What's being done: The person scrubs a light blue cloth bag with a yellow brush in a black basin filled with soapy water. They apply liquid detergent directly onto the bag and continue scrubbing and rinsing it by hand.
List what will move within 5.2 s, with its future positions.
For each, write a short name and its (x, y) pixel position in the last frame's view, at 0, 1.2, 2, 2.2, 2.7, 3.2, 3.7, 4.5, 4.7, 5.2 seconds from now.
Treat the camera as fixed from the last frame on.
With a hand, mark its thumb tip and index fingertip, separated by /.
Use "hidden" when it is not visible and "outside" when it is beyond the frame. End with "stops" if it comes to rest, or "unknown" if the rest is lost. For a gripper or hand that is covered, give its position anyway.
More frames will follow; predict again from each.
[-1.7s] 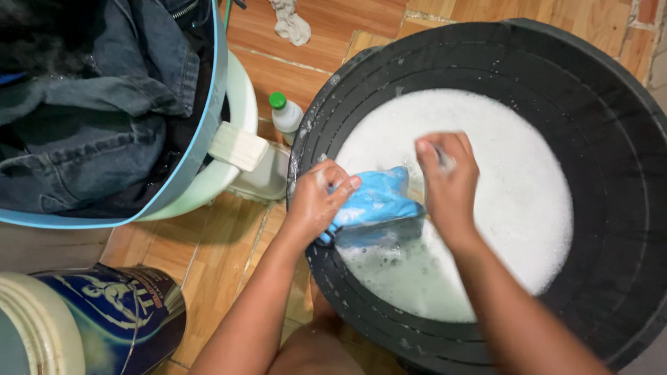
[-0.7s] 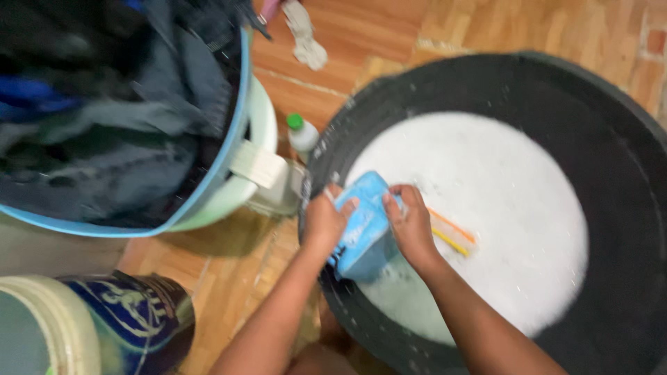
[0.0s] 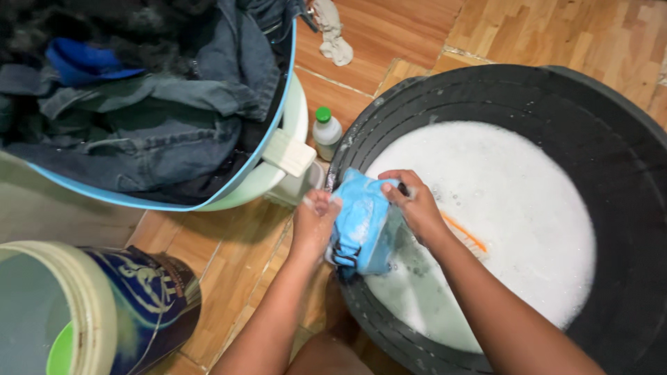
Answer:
light blue cloth bag: (364, 223) (362, 222) (375, 242) stops
white detergent bottle: (327, 133) (333, 123) (335, 181) (313, 237) (293, 238) (289, 240) (296, 236) (297, 244) (295, 244) (296, 234)
green bottle cap: (323, 115) (338, 101) (353, 126) (354, 179) (356, 201) (404, 195) (425, 216) (395, 216) (395, 213) (401, 209)
left hand: (341, 202)/(334, 201) (334, 202)/(334, 201) (368, 205)/(324, 149) (344, 250)/(323, 189) (310, 271)/(305, 214) (302, 276)/(300, 222) (302, 276)/(312, 223) (294, 288)/(315, 237) (292, 289)/(312, 239) (294, 279)/(308, 230)
right hand: (383, 188)/(381, 181) (336, 107)/(336, 97) (328, 145)/(345, 123) (339, 204)/(337, 178) (359, 217)/(342, 196) (399, 209)/(397, 186) (419, 230)/(417, 210) (390, 232)/(391, 211) (390, 229)/(391, 206) (396, 224)/(395, 203)

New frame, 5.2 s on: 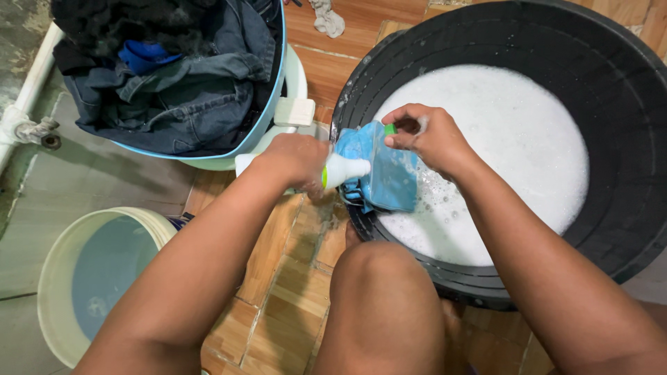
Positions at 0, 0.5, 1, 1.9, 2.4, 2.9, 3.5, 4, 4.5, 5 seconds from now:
white detergent bottle: (306, 169) (307, 155) (313, 153) (308, 158) (317, 159) (299, 166) (309, 166) (316, 167) (300, 180) (299, 188)
green bottle cap: (390, 129) (393, 127) (393, 128) (393, 127) (394, 126) (392, 129) (389, 131) (387, 128) (333, 134) (282, 157)
left hand: (309, 201)/(316, 164) (311, 183)/(312, 147) (317, 179)/(313, 144) (318, 176)/(309, 150) (329, 180)/(318, 149) (308, 189)/(298, 158) (320, 188)/(310, 159) (328, 187)/(317, 153) (321, 197)/(316, 153) (316, 197)/(293, 163)
right hand: (388, 144)/(385, 127) (389, 143)/(388, 124) (391, 143)/(390, 126) (390, 142)/(389, 124) (391, 141)/(392, 123) (390, 143)/(389, 127) (388, 147)/(387, 127) (385, 142)/(384, 125) (340, 147)/(319, 130) (266, 166)/(276, 146)

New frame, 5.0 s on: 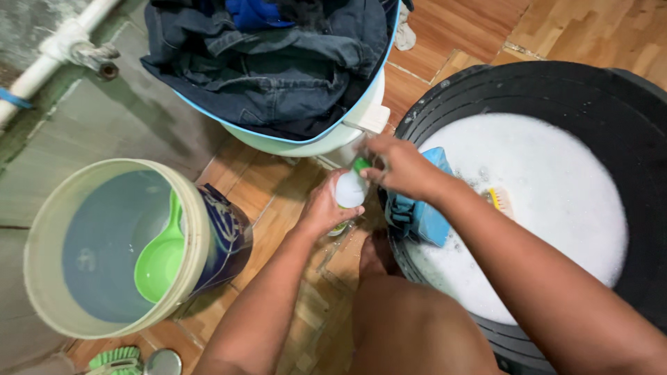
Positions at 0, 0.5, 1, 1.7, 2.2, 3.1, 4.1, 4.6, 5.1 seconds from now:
light blue cloth bag: (422, 206) (411, 193) (416, 200) (414, 219) (426, 204) (445, 165) (440, 192) (442, 201) (464, 193)
green bottle cap: (361, 166) (335, 186) (346, 183) stops
left hand: (362, 212)/(346, 170) (348, 203)/(334, 176) (385, 201)/(391, 176) (417, 168)/(410, 172) (436, 233)/(437, 192) (442, 153)/(438, 155) (462, 168)/(456, 156) (451, 163)/(446, 166) (454, 158)/(445, 147)
right hand: (349, 171)/(354, 151) (427, 158)/(430, 146) (434, 161)/(433, 151) (445, 235)/(444, 239) (460, 232)/(454, 229) (432, 204)/(445, 188) (470, 156)/(465, 173) (478, 154)/(465, 166) (524, 182)/(514, 186)

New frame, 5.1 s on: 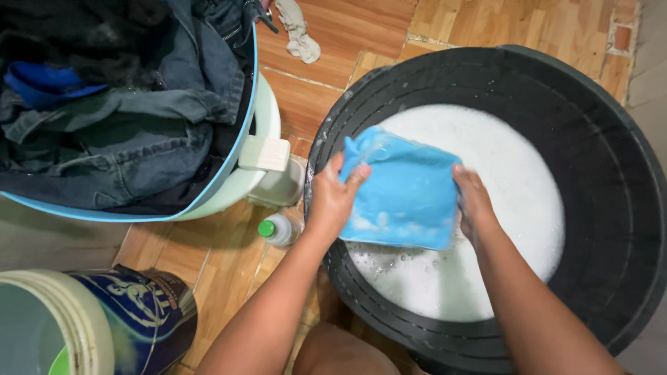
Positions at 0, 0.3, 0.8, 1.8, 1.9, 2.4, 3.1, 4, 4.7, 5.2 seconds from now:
light blue cloth bag: (401, 192) (414, 202) (384, 197) (373, 206) (375, 204) (382, 189) (377, 174) (367, 169) (366, 163) (365, 171)
yellow scrub brush: (451, 205) (451, 205) (451, 205) (451, 205) (451, 205) (441, 211) (448, 191) (406, 166) (414, 180) (417, 220)
left hand: (369, 168)/(360, 157) (346, 170)/(337, 169) (374, 151)/(383, 129) (373, 169)/(379, 170) (372, 170)/(376, 168) (382, 208)/(386, 182) (371, 192)/(378, 160) (378, 176)/(371, 162) (373, 165)/(368, 153) (391, 190)/(383, 171)
right hand: (456, 165)/(449, 169) (485, 184)/(460, 190) (399, 200)/(396, 157) (382, 194)/(387, 161) (408, 181)/(403, 166) (436, 223)/(443, 202) (451, 197)/(456, 181) (393, 180)/(423, 148) (398, 195)/(426, 165) (400, 218)/(436, 201)

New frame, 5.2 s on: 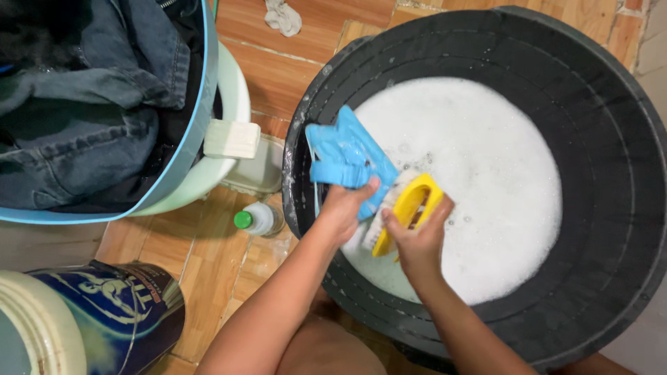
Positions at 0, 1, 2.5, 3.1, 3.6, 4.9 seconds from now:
light blue cloth bag: (349, 161) (342, 161) (368, 198) (371, 201) (361, 210) (373, 194)
yellow scrub brush: (404, 215) (401, 190) (390, 159) (398, 159) (367, 182) (417, 151)
left hand: (378, 181)/(369, 161) (377, 176)/(373, 158) (366, 207)/(372, 170) (372, 214)/(376, 175) (374, 207)/(368, 166) (366, 170)/(371, 164)
right hand: (386, 212)/(425, 192) (381, 180)/(422, 161) (379, 182)/(398, 136) (382, 175)/(409, 130) (363, 211)/(378, 155) (417, 170)/(412, 132)

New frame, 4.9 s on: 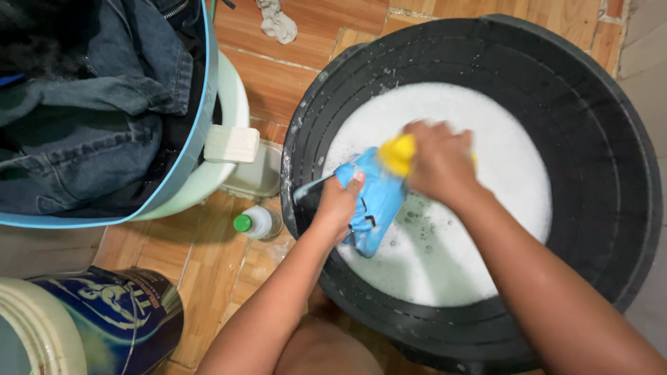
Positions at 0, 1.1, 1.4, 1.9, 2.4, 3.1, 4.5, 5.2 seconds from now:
light blue cloth bag: (370, 198) (345, 189) (351, 199) (358, 198) (357, 186) (355, 167) (378, 201) (383, 197)
yellow scrub brush: (412, 155) (378, 184) (377, 165) (398, 159) (434, 217) (393, 171) (390, 182) (404, 148)
left hand: (363, 174)/(368, 168) (353, 174)/(358, 174) (352, 181)/(356, 175) (354, 184)/(355, 174) (355, 197)/(358, 165) (374, 189)/(365, 164) (390, 197)/(396, 169) (383, 208)/(393, 179)
right hand: (412, 174)/(407, 138) (359, 173)/(393, 152) (357, 155)/(394, 135) (385, 149)/(424, 137) (425, 207)/(437, 197) (376, 180)/(414, 147) (411, 190)/(387, 165) (413, 159)/(405, 133)

